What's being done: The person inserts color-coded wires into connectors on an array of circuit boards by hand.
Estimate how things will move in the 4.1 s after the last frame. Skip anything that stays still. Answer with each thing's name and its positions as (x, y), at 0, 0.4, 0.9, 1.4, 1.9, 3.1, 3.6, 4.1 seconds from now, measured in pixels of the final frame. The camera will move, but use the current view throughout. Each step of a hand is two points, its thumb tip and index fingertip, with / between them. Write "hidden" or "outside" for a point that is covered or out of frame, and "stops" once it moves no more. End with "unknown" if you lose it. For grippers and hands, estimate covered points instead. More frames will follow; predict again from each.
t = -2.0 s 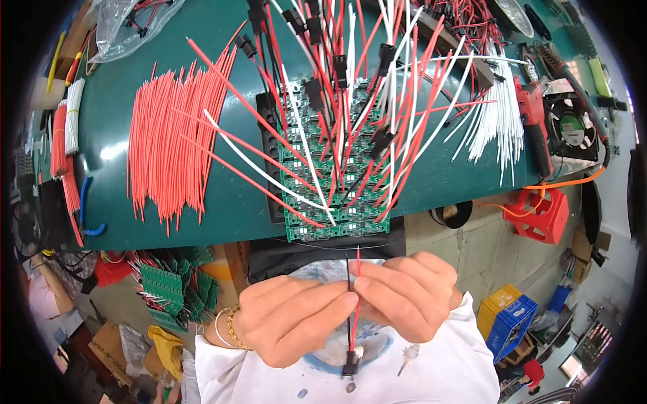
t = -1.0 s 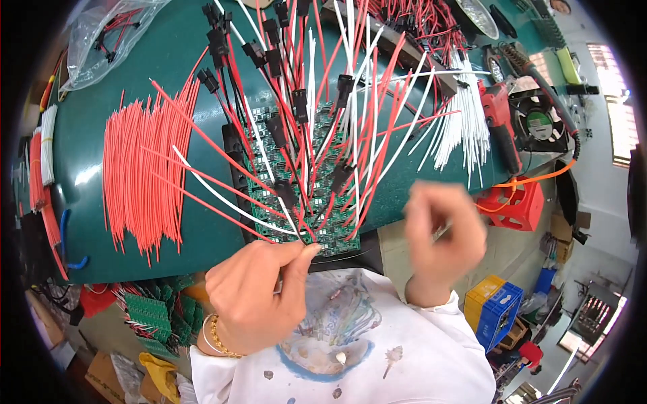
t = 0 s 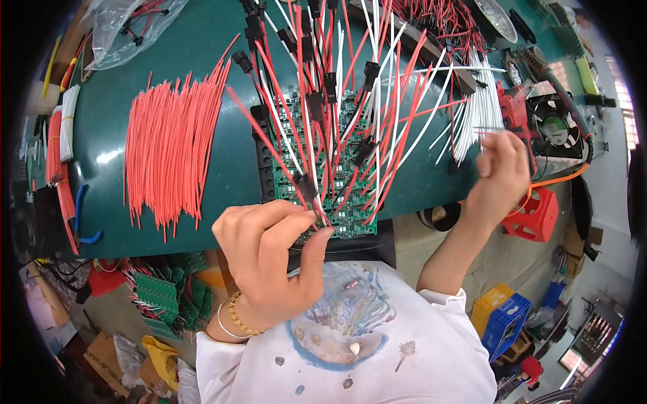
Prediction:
red and black wire with black plug: (314, 202) (324, 163) stops
red and black wire with black plug: hidden (364, 312) (301, 258) (285, 244) (288, 243) (271, 135) (259, 131) (259, 131)
red and black wire with black plug: hidden hidden hidden hidden hidden hidden (391, 283) (335, 297)
left hand: (317, 229)/(304, 214) (317, 285)/(329, 270) (268, 228)/(274, 205) (277, 218)/(281, 193) (275, 217)/(279, 192) (279, 179)/(269, 178) (347, 293)/(369, 267) (281, 265)/(289, 249)
right hand: (503, 138)/(502, 136) (344, 288)/(345, 280) (319, 224)/(311, 198) (312, 217)/(302, 190) (311, 216)/(299, 190) (459, 132)/(464, 137) (391, 280)/(401, 271) (315, 273)/(306, 260)

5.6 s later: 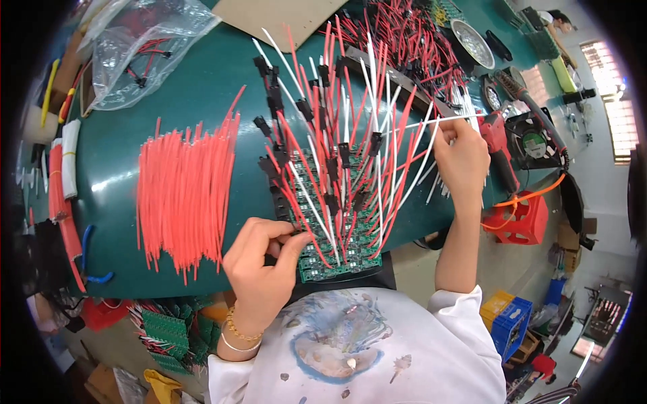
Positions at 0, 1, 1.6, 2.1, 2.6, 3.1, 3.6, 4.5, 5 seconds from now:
red and black wire with black plug: (291, 210) (288, 185) stops
red and black wire with black plug: hidden (332, 320) (322, 302) (276, 236) (268, 225) stops
red and black wire with black plug: hidden hidden hidden hidden hidden (435, 308) (360, 330) (345, 312) (297, 246)
left hand: (304, 233)/(289, 231) (317, 305)/(317, 297) (300, 282)/(300, 270) (290, 258)/(284, 257) (273, 259)/(271, 252) (383, 320)/(383, 304) (315, 322)/(323, 309) (306, 292)/(310, 281) (302, 270)/(290, 261)
right hand: (436, 126)/(441, 129) (341, 312)/(335, 304) (335, 284)/(327, 272) (471, 169)/(471, 163) (448, 147)/(450, 144) (398, 306)/(408, 298) (349, 320)/(336, 311) (340, 292)/(331, 276) (447, 79)/(450, 95)

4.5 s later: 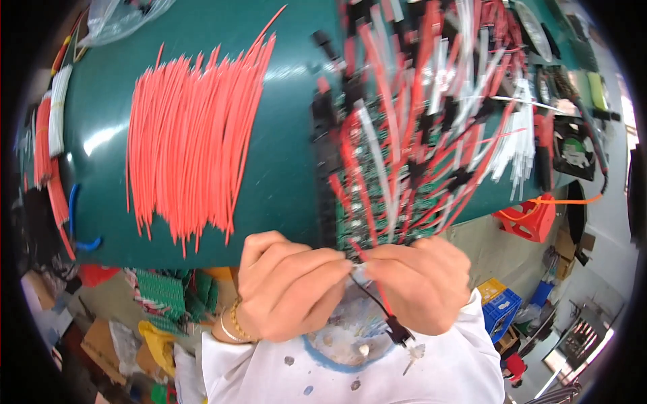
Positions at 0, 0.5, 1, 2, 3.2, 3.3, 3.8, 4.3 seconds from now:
red and black wire with black plug: (380, 298) (329, 211) (346, 211) (377, 213) (377, 213) (377, 213) hidden hidden
red and black wire with black plug: hidden hidden (546, 130) (384, 311) (388, 291) (373, 255) hidden hidden
left hand: (329, 266)/(340, 256) (326, 239)/(316, 228) (314, 274)/(311, 274) (326, 285)/(341, 269) (337, 274)/(346, 267) (338, 263)/(341, 256) (193, 123)/(159, 106) outside
right hand: (372, 270)/(370, 253) (503, 53)/(501, 70) (551, 140)/(544, 140) (364, 293)/(371, 279) (364, 277)/(372, 265) (365, 274)/(384, 256) (460, 182)/(463, 172) (482, 172)/(484, 168)

